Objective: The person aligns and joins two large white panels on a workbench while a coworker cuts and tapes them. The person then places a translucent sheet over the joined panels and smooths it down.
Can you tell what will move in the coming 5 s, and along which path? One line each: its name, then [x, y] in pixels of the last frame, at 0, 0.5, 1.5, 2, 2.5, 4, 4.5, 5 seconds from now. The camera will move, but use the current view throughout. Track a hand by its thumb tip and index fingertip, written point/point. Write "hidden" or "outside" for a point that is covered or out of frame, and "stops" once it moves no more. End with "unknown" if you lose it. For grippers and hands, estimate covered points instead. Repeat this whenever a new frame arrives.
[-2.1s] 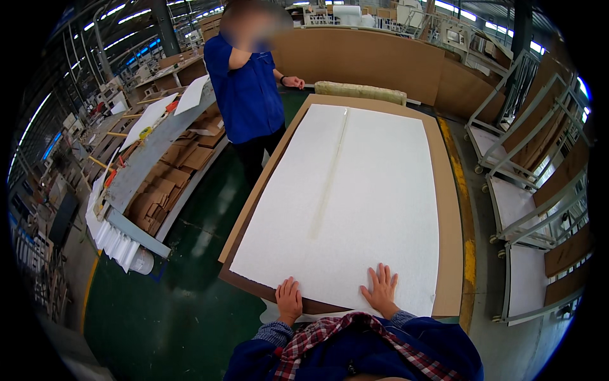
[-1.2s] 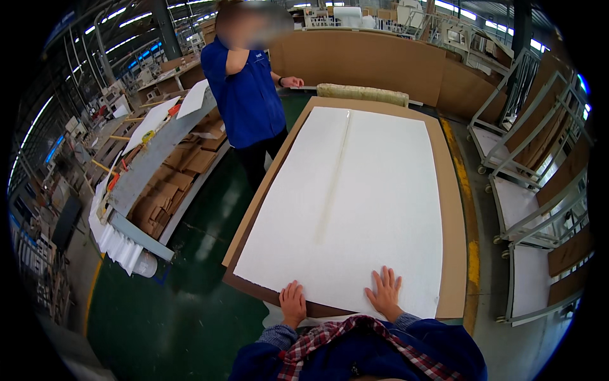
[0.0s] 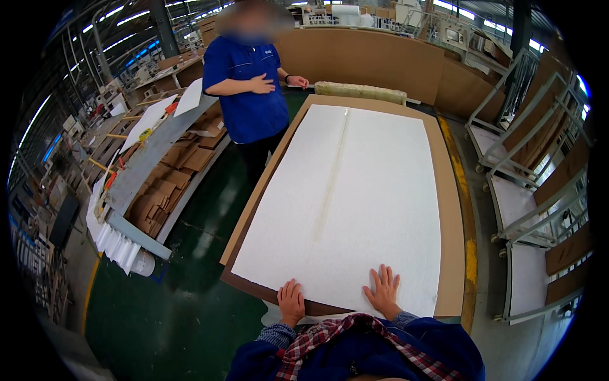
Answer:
translucent foam sheet: [285, 320] [285, 320] [285, 320] [285, 320] [285, 320] [335, 315] [291, 260] [309, 212]
left hand: [301, 295]/[299, 285] [301, 294]/[298, 285] [300, 295]/[298, 285] [300, 294]/[298, 285] [300, 293]/[298, 285] [286, 270]/[292, 284] [242, 237]/[246, 238] [287, 331]/[287, 329]

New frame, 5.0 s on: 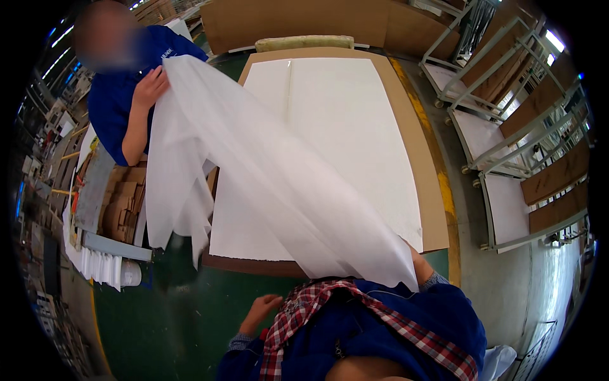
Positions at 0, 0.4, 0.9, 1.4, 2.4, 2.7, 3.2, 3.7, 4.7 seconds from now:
large white panel: [328, 143] [328, 143] [328, 143] [328, 143] [319, 154] [322, 156] [310, 159] stops
translucent foam sheet: [266, 171] [275, 164] [276, 171] [210, 168] [230, 155] [274, 150] [283, 143] [293, 145] [305, 159]
left hand: [279, 300]/[279, 297] [332, 270]/[328, 263] [310, 267]/[310, 262] [292, 270]/[291, 262] [242, 248]/[248, 243] [265, 255]/[261, 257] [271, 258]/[273, 257] [267, 282]/[265, 275] [229, 267]/[216, 261]
right hand: [374, 246]/[364, 242] [352, 246]/[342, 243] [393, 211]/[384, 194] [325, 271]/[314, 264] [392, 236]/[412, 222] [393, 237]/[412, 224] [409, 235]/[420, 219] [410, 234]/[403, 224] [437, 275]/[440, 275]

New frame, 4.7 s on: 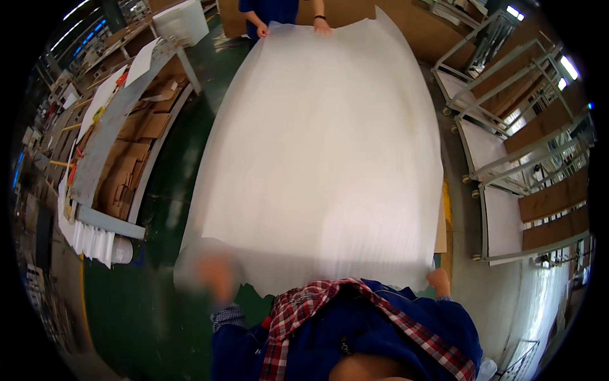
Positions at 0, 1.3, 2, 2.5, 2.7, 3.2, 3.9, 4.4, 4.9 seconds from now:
large white panel: [314, 152] [314, 152] [314, 152] [309, 140] [311, 138] [320, 134] [320, 143] [313, 142] [291, 136]
translucent foam sheet: [319, 148] [331, 152] [334, 158] [313, 156] [316, 156] [320, 153] [319, 155] [313, 153] [285, 149]
left hand: [226, 250]/[213, 243] [262, 231]/[244, 213] [219, 219]/[202, 216] [216, 224]/[199, 227] [216, 224]/[201, 227] [204, 218]/[197, 225] [201, 217]/[199, 229] [197, 215]/[189, 228] [152, 206]/[143, 222]
right hand: [430, 279]/[433, 279] [422, 239]/[424, 243] [431, 245]/[438, 244] [406, 239]/[420, 245] [408, 238]/[418, 251] [422, 238]/[416, 242] [419, 237]/[410, 239] [416, 231]/[412, 238] [394, 225]/[384, 230]

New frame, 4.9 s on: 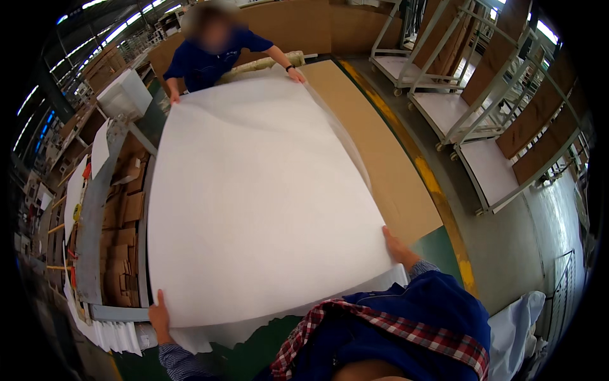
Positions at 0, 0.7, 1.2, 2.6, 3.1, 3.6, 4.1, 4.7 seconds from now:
large white panel: [259, 195] [147, 202] [141, 147] [333, 178] [342, 169] [305, 173] [289, 181] [282, 174]
translucent foam sheet: [259, 198] [148, 207] [155, 171] [414, 175] [414, 178] [403, 133] [372, 120] [375, 128]
right hand: [386, 226]/[379, 233] [311, 256]/[297, 264] [287, 266]/[272, 272] [348, 254]/[342, 254] [391, 293]/[385, 294] [431, 194]/[436, 188] [410, 202]/[413, 194] [357, 248]/[356, 255]

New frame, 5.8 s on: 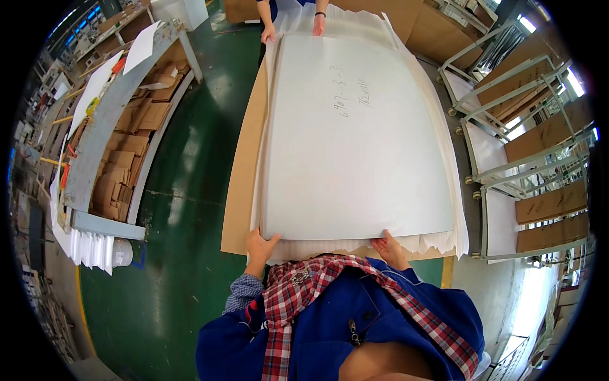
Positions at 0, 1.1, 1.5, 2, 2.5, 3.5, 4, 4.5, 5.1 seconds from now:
translucent foam sheet: [450, 152] [442, 146] [447, 155] [444, 162] [438, 167] [443, 149] [447, 149] [446, 148] [444, 143]
left hand: [279, 238]/[263, 229] [268, 228]/[257, 230] [253, 245]/[247, 246] [209, 231]/[215, 230] [195, 219]/[200, 220] [235, 216]/[233, 217] [236, 216]/[234, 218] [218, 221]/[209, 223] [241, 211]/[230, 206]
right hand: [387, 230]/[379, 232] [380, 229]/[374, 229] [376, 230]/[370, 229] [362, 222]/[355, 220] [338, 224]/[333, 224] [428, 224]/[437, 228] [427, 221]/[437, 226] [439, 242]/[450, 249] [437, 223]/[442, 224]

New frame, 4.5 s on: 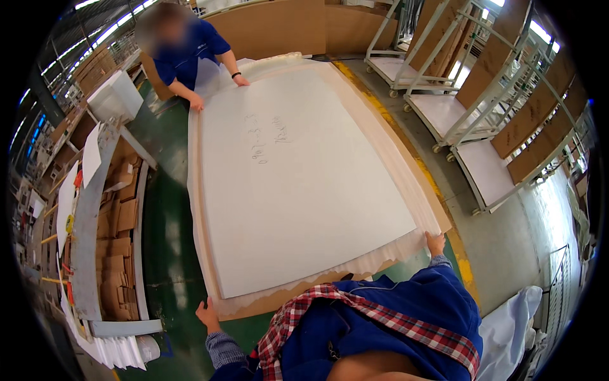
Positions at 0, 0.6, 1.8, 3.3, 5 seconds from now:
translucent foam sheet: [385, 143] [379, 140] [383, 145] [392, 145] [374, 159]
left hand: [210, 299]/[204, 303] [222, 286]/[212, 284] [217, 287]/[212, 283] [204, 301]/[204, 300] [230, 278]/[222, 274]
right hand: [423, 232]/[439, 231] [412, 216]/[418, 213] [400, 219]/[406, 219] [433, 238]/[435, 239] [388, 224]/[389, 219]

